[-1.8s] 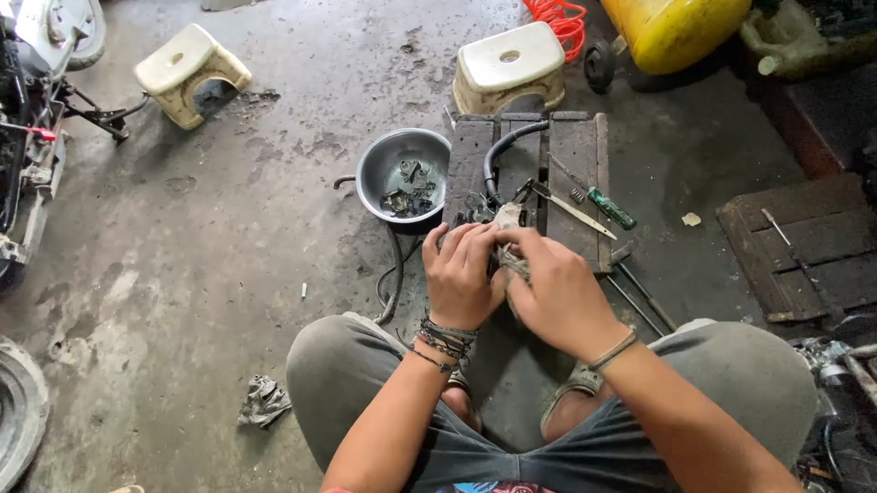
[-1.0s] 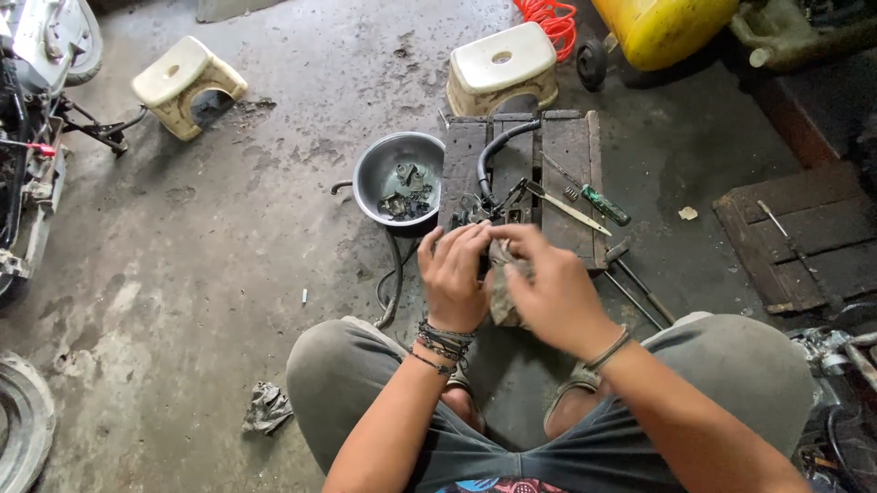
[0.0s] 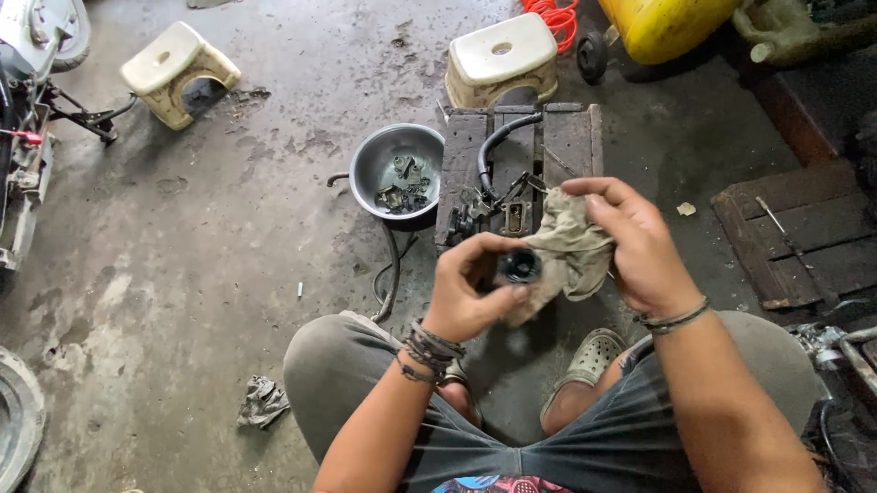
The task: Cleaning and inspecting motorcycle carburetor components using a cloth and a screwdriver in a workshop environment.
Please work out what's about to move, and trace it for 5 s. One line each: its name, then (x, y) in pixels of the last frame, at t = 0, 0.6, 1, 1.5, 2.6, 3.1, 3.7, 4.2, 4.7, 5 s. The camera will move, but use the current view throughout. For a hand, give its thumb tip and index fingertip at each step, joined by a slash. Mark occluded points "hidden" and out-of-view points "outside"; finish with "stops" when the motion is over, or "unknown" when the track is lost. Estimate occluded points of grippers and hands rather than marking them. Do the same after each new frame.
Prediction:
dirty beige cloth: (566, 251) (521, 249) (587, 227) (555, 280) (529, 287) (555, 299) (522, 313) (515, 303) (535, 287) (524, 303)
round black plastic cap: (519, 266) (487, 253) (462, 231) (496, 245) (502, 243) (503, 241) (496, 239) (495, 241) (502, 240) (506, 246)
left hand: (532, 293)/(524, 246) (490, 263)/(494, 237) (477, 244)/(466, 212) (510, 262)/(484, 226) (506, 254)/(488, 228) (505, 255)/(486, 227) (492, 251)/(485, 228) (495, 252)/(491, 234) (507, 251)/(489, 224) (508, 255)/(500, 231)
right hand: (592, 200)/(570, 185) (551, 264)/(548, 277) (640, 209)/(598, 196) (554, 253)/(545, 234) (536, 266)/(512, 251) (585, 240)/(562, 226) (534, 259)/(509, 241) (520, 256)/(507, 237) (543, 251)/(519, 229) (530, 284)/(506, 264)

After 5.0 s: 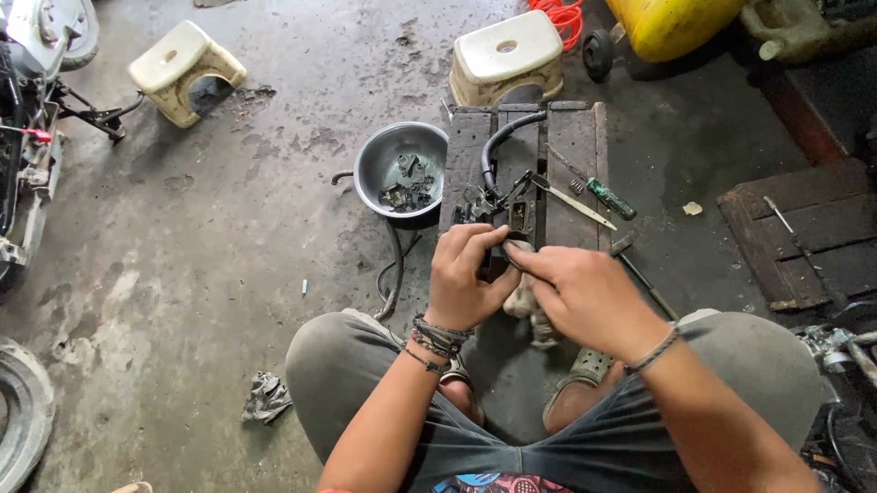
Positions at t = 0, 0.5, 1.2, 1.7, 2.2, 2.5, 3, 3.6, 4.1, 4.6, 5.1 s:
dirty beige cloth: (529, 301) (542, 286) (539, 279) (559, 281) (517, 300) (545, 310) (526, 277) (566, 287) (526, 306) (561, 278) (524, 284)
left hand: (513, 253)/(505, 229) (522, 258)/(514, 215) (523, 267)/(520, 228) (507, 264)/(495, 228) (504, 262)/(505, 227) (509, 278)/(518, 240) (506, 266)/(513, 227) (502, 262)/(509, 224) (513, 266)/(517, 230) (510, 261)/(516, 224) (510, 257)/(512, 220)
right hand: (535, 282)/(511, 262) (543, 254)/(517, 239) (558, 251)/(539, 242) (589, 225)/(566, 209) (529, 266)/(511, 260) (541, 267)/(515, 266) (542, 266)/(519, 255) (584, 229)/(560, 214) (538, 267)/(522, 262) (577, 233)/(550, 211) (539, 249)/(519, 230)

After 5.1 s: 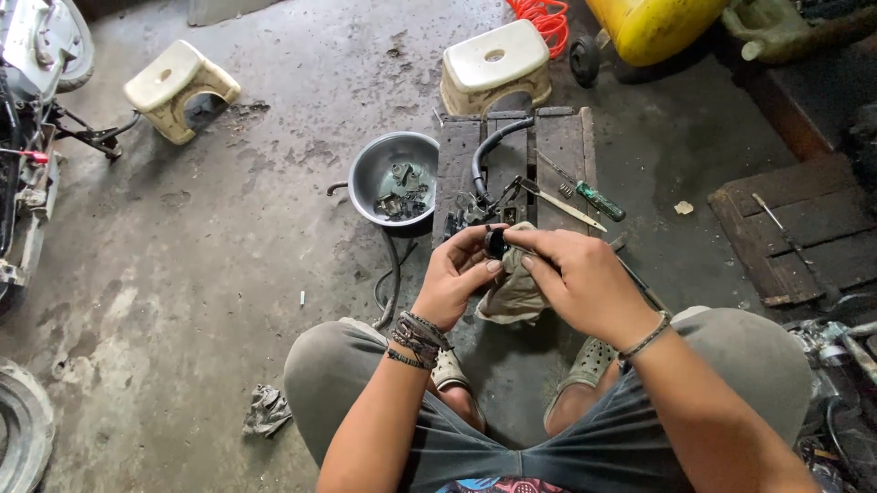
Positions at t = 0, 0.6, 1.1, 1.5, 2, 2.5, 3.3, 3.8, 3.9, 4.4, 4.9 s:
dirty beige cloth: (513, 288) (524, 272) (504, 265) (515, 263) (522, 280) (539, 294) (541, 290) (530, 257) (524, 263) (524, 266) (522, 294)
round black plastic cap: (495, 242) (488, 240) (491, 244) (514, 249) (493, 245) (499, 247) (491, 240) (495, 242) (498, 245) (492, 244) (491, 253)
left hand: (499, 261)/(501, 225) (481, 255)/(489, 228) (493, 260)/(493, 228) (509, 268)/(500, 235) (496, 263)/(496, 230) (495, 264)/(497, 230) (488, 259)/(489, 221) (481, 252)/(496, 213) (484, 254)/(498, 224) (477, 243)/(503, 221) (473, 249)/(502, 225)
right hand: (526, 252)/(506, 234) (542, 251)/(520, 255) (514, 258)/(504, 249) (534, 265)/(529, 263) (523, 260)/(509, 255) (545, 250)/(523, 248) (558, 261)/(532, 260) (541, 241)/(521, 234) (534, 253)/(512, 249) (535, 252)/(513, 250) (523, 252)/(505, 247)

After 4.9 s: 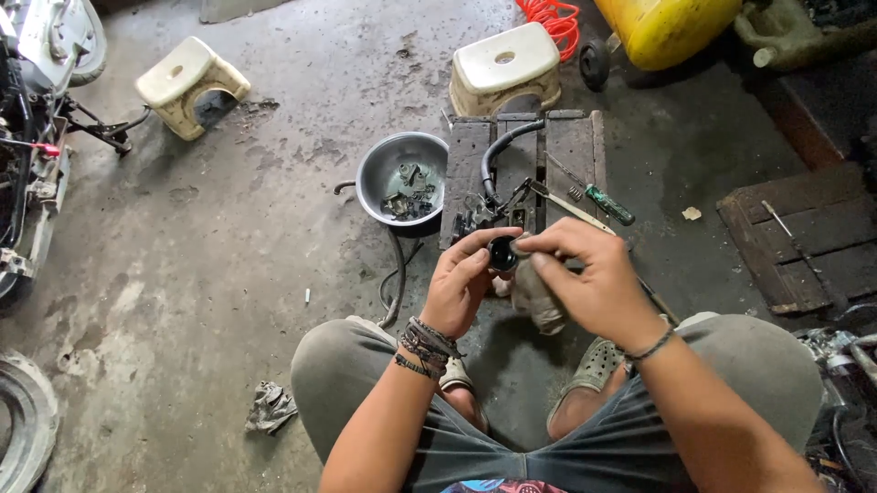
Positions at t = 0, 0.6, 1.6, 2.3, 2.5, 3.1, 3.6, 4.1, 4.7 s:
dirty beige cloth: (534, 294) (525, 278) (549, 313) (560, 242) (552, 244) (520, 338) (508, 358) stops
round black plastic cap: (502, 253) (500, 257) (508, 250) (438, 210) (436, 209) (434, 212) (420, 211) (460, 217) (516, 234)
small metal coil spring: (575, 192) (575, 192) (575, 192) (575, 192) (575, 192) (575, 192) (558, 188) (541, 184) (528, 239)
left hand: (484, 249)/(513, 226) (482, 249)/(507, 236) (485, 247)/(504, 234) (424, 221)/(427, 199) (423, 221)/(425, 198) (419, 223)/(422, 199) (407, 218)/(413, 193) (459, 221)/(457, 196) (511, 252)/(500, 211)
right hand: (535, 253)/(517, 248) (535, 259)/(512, 259) (553, 274)/(530, 271) (582, 226)/(580, 198) (560, 245)/(565, 209) (523, 318)/(519, 296) (570, 192)/(572, 191) (548, 188)/(551, 170) (523, 255)/(527, 229)

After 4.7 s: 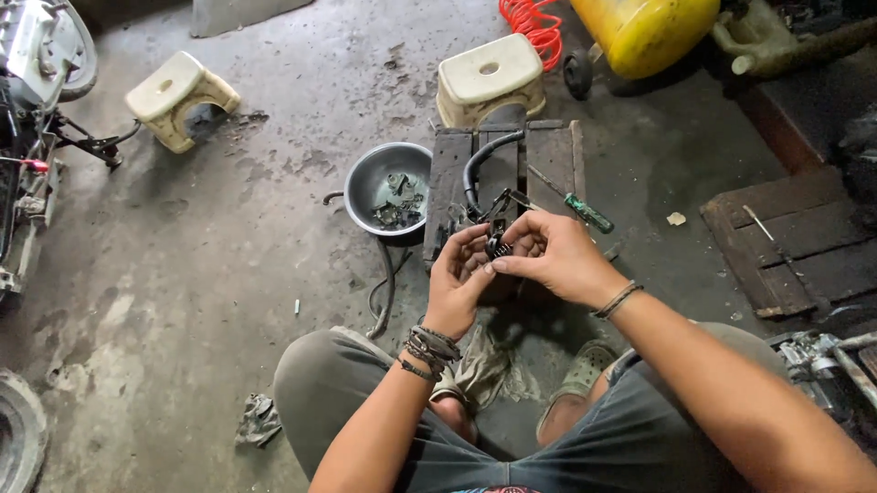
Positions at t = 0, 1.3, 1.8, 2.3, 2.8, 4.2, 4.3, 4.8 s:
round black plastic cap: (493, 245) (498, 251) (509, 236) (512, 233) (510, 233) (508, 247) (512, 247) (518, 261)
small metal coil spring: (502, 251) (498, 249) (510, 234) (512, 232) (510, 233) (507, 247) (510, 247) (511, 260)
black plastic valve body: (451, 226) (451, 226) (451, 226) (444, 237) (441, 234) (477, 231) (479, 233) (483, 239)
left hand: (489, 263)/(478, 223) (484, 265)/(486, 230) (450, 231)/(425, 209) (459, 243)/(432, 224) (446, 240)/(432, 238) (463, 243)/(459, 236) (464, 243)/(460, 236) (475, 247)/(466, 238)
right hand: (500, 266)/(505, 240) (503, 280)/(500, 217) (515, 257)/(509, 219) (519, 255)/(513, 217) (518, 256)/(512, 219) (515, 265)/(510, 232) (521, 267)/(514, 235) (525, 277)/(522, 250)

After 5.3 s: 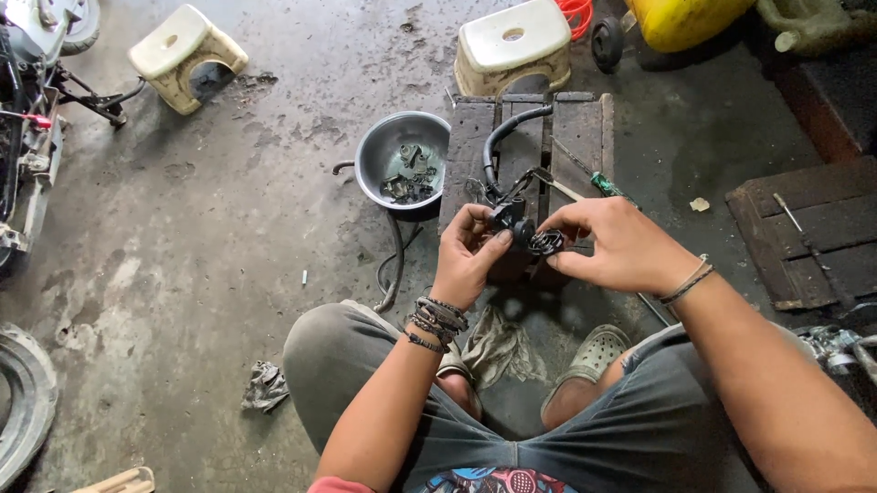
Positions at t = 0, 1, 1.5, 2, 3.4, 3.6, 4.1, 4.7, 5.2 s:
round black plastic cap: (550, 242) (536, 230) (528, 227) (530, 234) (527, 226) (531, 226) (534, 230) (532, 232) (536, 247)
black plastic valve body: (511, 225) (516, 232) (506, 229) (506, 235) (497, 227) (500, 229) (505, 239) (503, 244) (512, 260)
left hand: (503, 232)/(493, 219) (513, 236)/(513, 233) (502, 230)/(499, 228) (506, 231)/(508, 219) (504, 239)/(486, 208) (508, 240)/(486, 206) (521, 247)/(489, 217) (516, 251)/(489, 220) (516, 267)/(504, 255)
right hand: (554, 262)/(546, 235) (542, 227)/(533, 205) (539, 231)/(530, 205) (543, 242)/(533, 217) (539, 232)/(533, 202) (543, 235)/(539, 190) (551, 231)/(546, 197) (544, 243)/(540, 212) (549, 253)/(539, 234)

